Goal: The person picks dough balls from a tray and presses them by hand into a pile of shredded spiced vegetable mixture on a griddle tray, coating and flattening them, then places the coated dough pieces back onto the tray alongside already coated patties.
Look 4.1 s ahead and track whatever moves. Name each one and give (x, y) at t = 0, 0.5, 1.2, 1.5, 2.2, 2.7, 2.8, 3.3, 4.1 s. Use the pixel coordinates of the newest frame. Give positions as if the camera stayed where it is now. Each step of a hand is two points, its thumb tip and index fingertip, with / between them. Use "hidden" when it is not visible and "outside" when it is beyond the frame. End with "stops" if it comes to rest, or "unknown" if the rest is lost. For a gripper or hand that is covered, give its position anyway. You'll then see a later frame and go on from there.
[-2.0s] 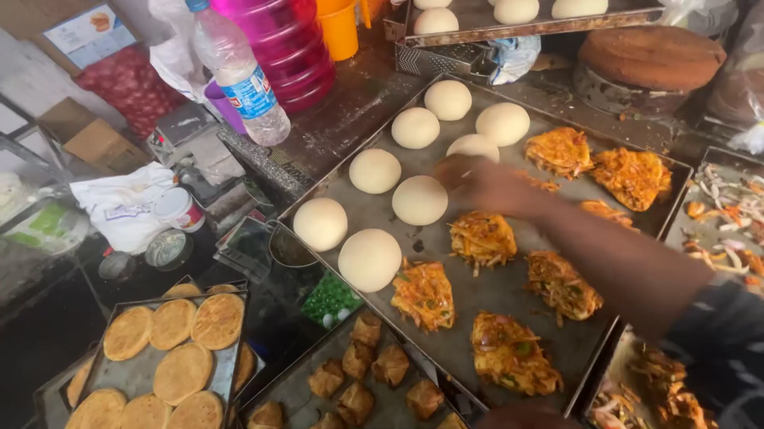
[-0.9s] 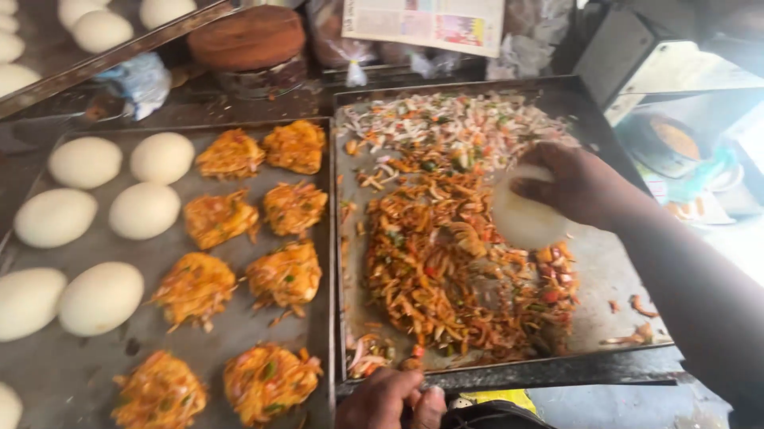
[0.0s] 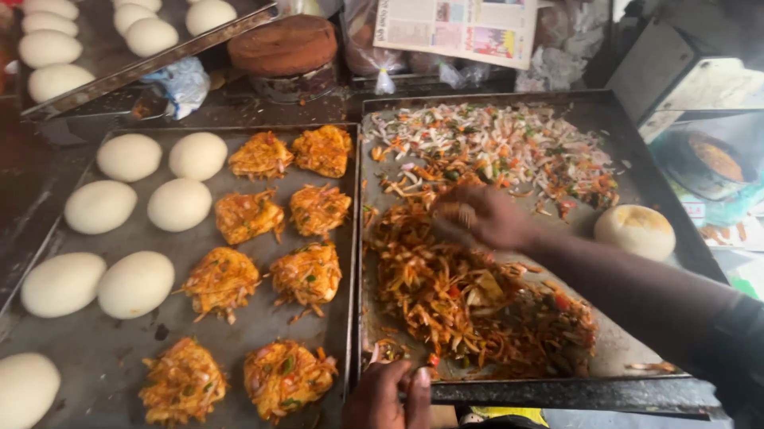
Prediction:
pile of orange spiced shredded vegetables: (468, 292) (473, 319) (465, 300) (466, 293) (448, 267) (466, 270) (462, 271) (466, 282) (466, 280)
left hand: (421, 371)/(404, 363) (414, 363)/(402, 354) (408, 353)/(397, 348) (409, 362)/(396, 351) (406, 366)/(399, 351) (405, 367)/(397, 352) (405, 368)/(396, 349) (411, 364)/(401, 351) (412, 364)/(399, 347)
right hand: (443, 217)/(433, 203) (408, 314)/(392, 312) (518, 351)/(458, 339) (469, 246)/(443, 216) (427, 368)/(393, 347) (462, 239)/(448, 224) (458, 231)/(439, 211) (372, 222)/(374, 211) (438, 212)/(425, 214)

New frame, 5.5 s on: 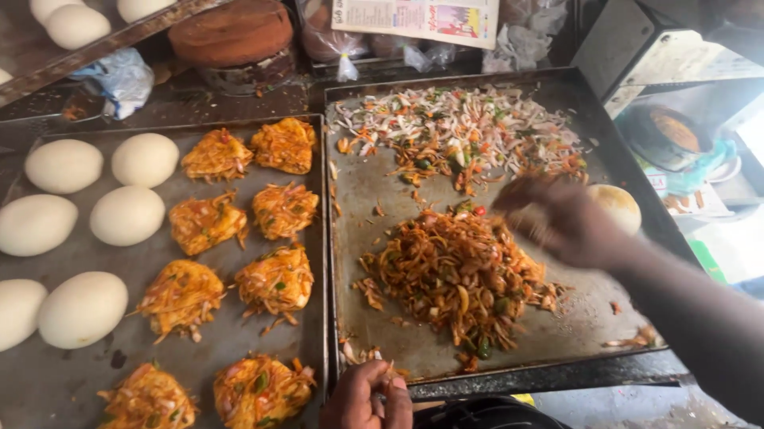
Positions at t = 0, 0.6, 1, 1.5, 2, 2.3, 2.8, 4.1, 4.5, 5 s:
round dough ball: (612, 210) (603, 213) (481, 249) (446, 241) (441, 251) (439, 237) (460, 250) (447, 244) (451, 247) (458, 246)
right hand: (514, 225)/(496, 204) (598, 214)/(594, 191) (481, 241)/(474, 193) (458, 311)/(449, 269) (461, 265)/(433, 207) (445, 290)/(419, 221) (446, 323)/(414, 260) (479, 284)/(459, 225) (457, 266)/(438, 221) (437, 224)/(432, 190)

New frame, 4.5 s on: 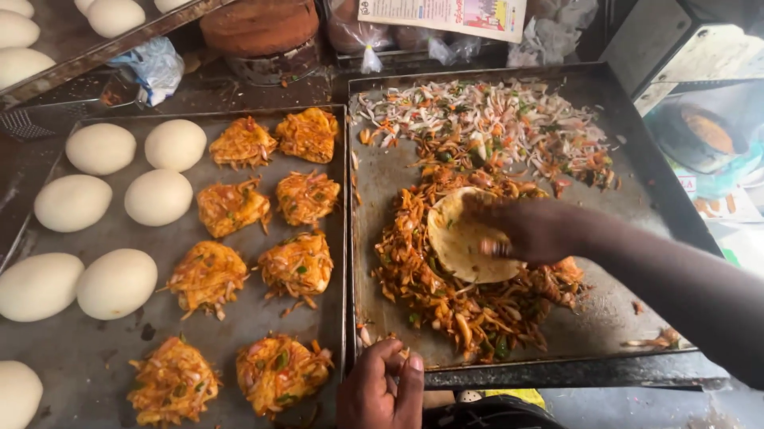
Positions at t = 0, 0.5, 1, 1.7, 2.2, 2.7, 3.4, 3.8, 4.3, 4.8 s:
round dough ball: (476, 236) (476, 235) (474, 168) (423, 244) (434, 235) (440, 259) (431, 260) (428, 255) (438, 252) (437, 248)
right hand: (479, 259)/(461, 214) (460, 216)/(456, 182) (489, 197)/(469, 175) (418, 300)/(391, 231) (454, 292)/(437, 227) (441, 323)/(413, 250) (415, 231)/(396, 186) (441, 258)/(425, 200) (463, 213)/(459, 186) (458, 217)/(465, 206)

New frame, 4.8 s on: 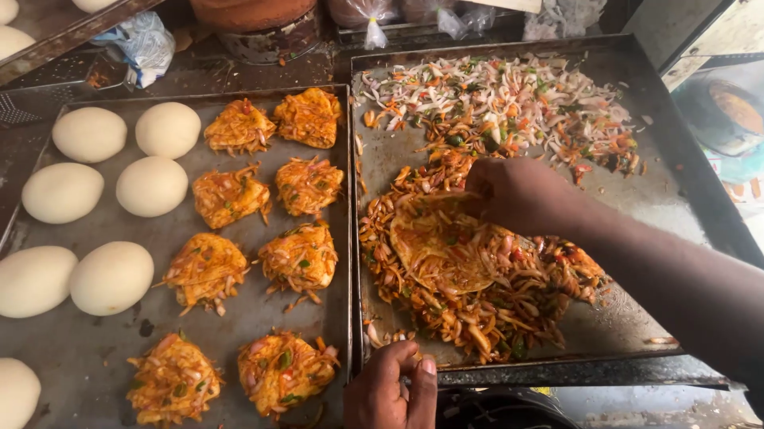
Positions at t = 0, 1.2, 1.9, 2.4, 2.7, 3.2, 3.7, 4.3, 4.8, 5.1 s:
round dough ball: (445, 242) (432, 258) (464, 262) (474, 257) (449, 266) (475, 254) (482, 275) (493, 208) (462, 226) (461, 222)
left hand: (424, 364)/(409, 341) (423, 357)/(405, 333) (424, 359)/(409, 337) (420, 359)/(403, 334) (409, 360)/(393, 349) (414, 352)/(399, 335) (423, 367)/(410, 348) (426, 370)/(409, 348) (417, 353)/(399, 333) (423, 346)/(404, 325)
right hand: (467, 209)/(475, 197) (412, 228)/(398, 189) (475, 247)/(451, 226) (460, 244)/(436, 205) (430, 324)/(385, 259) (459, 206)/(427, 177) (454, 249)/(424, 205) (497, 243)/(484, 201) (433, 279)/(413, 214) (463, 224)/(434, 159)

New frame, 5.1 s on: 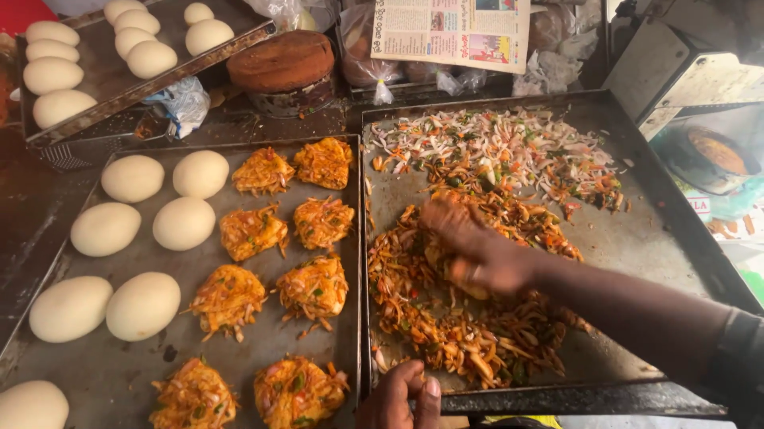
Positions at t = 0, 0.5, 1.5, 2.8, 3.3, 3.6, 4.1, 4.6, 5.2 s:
round dough ball: (458, 260) (459, 268) (471, 273) (92, 402) (105, 401) stops
round dough ball: (143, 306) (143, 306) (143, 306) (143, 306) (113, 335) (138, 276) (650, 249) (642, 247) (642, 247)
pile of orange spiced shredded vegetables: (468, 292) (468, 292) (468, 292) (468, 292) (468, 292) (468, 292) (468, 292) (450, 309) (460, 330)
left hand: (429, 383)/(412, 363) (419, 385)/(407, 368) (435, 394)/(416, 378) unknown
right hand: (459, 261)/(431, 204) (485, 261)/(456, 201) (478, 271)/(474, 256) (79, 407)/(51, 369) (100, 334)/(128, 302) (163, 279)/(166, 244) (615, 232)/(610, 213) (490, 275)/(483, 235) (382, 299)/(378, 285)

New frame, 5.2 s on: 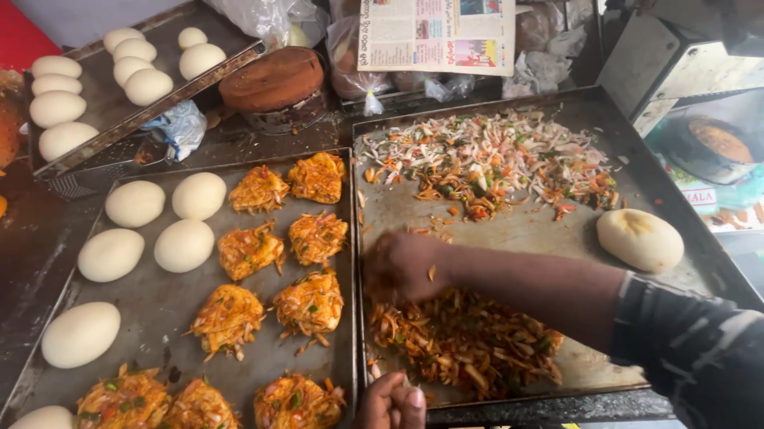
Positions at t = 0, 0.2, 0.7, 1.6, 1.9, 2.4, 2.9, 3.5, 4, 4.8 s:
pile of orange spiced shredded vegetables: (460, 328) (461, 331) (467, 325) (449, 319) (463, 306) (458, 298) (481, 295) (476, 294) (485, 292) (461, 286)
left hand: (414, 394)/(398, 379) (396, 395)/(381, 381) (408, 391)/(393, 376) (408, 381)/(400, 368) (411, 383)/(403, 370) (402, 386)/(404, 388) (405, 381)/(406, 388) (395, 374)/(397, 376) (405, 379)/(404, 378) (407, 379)/(400, 379)
right hand: (379, 299)/(376, 286) (432, 283)/(423, 281) (437, 224)/(437, 200) (472, 333)/(440, 302) (476, 238)/(458, 227) (417, 371)/(376, 336) (465, 267)/(446, 246) (543, 298)/(514, 277) (570, 332)/(547, 292) (475, 276)/(451, 237)

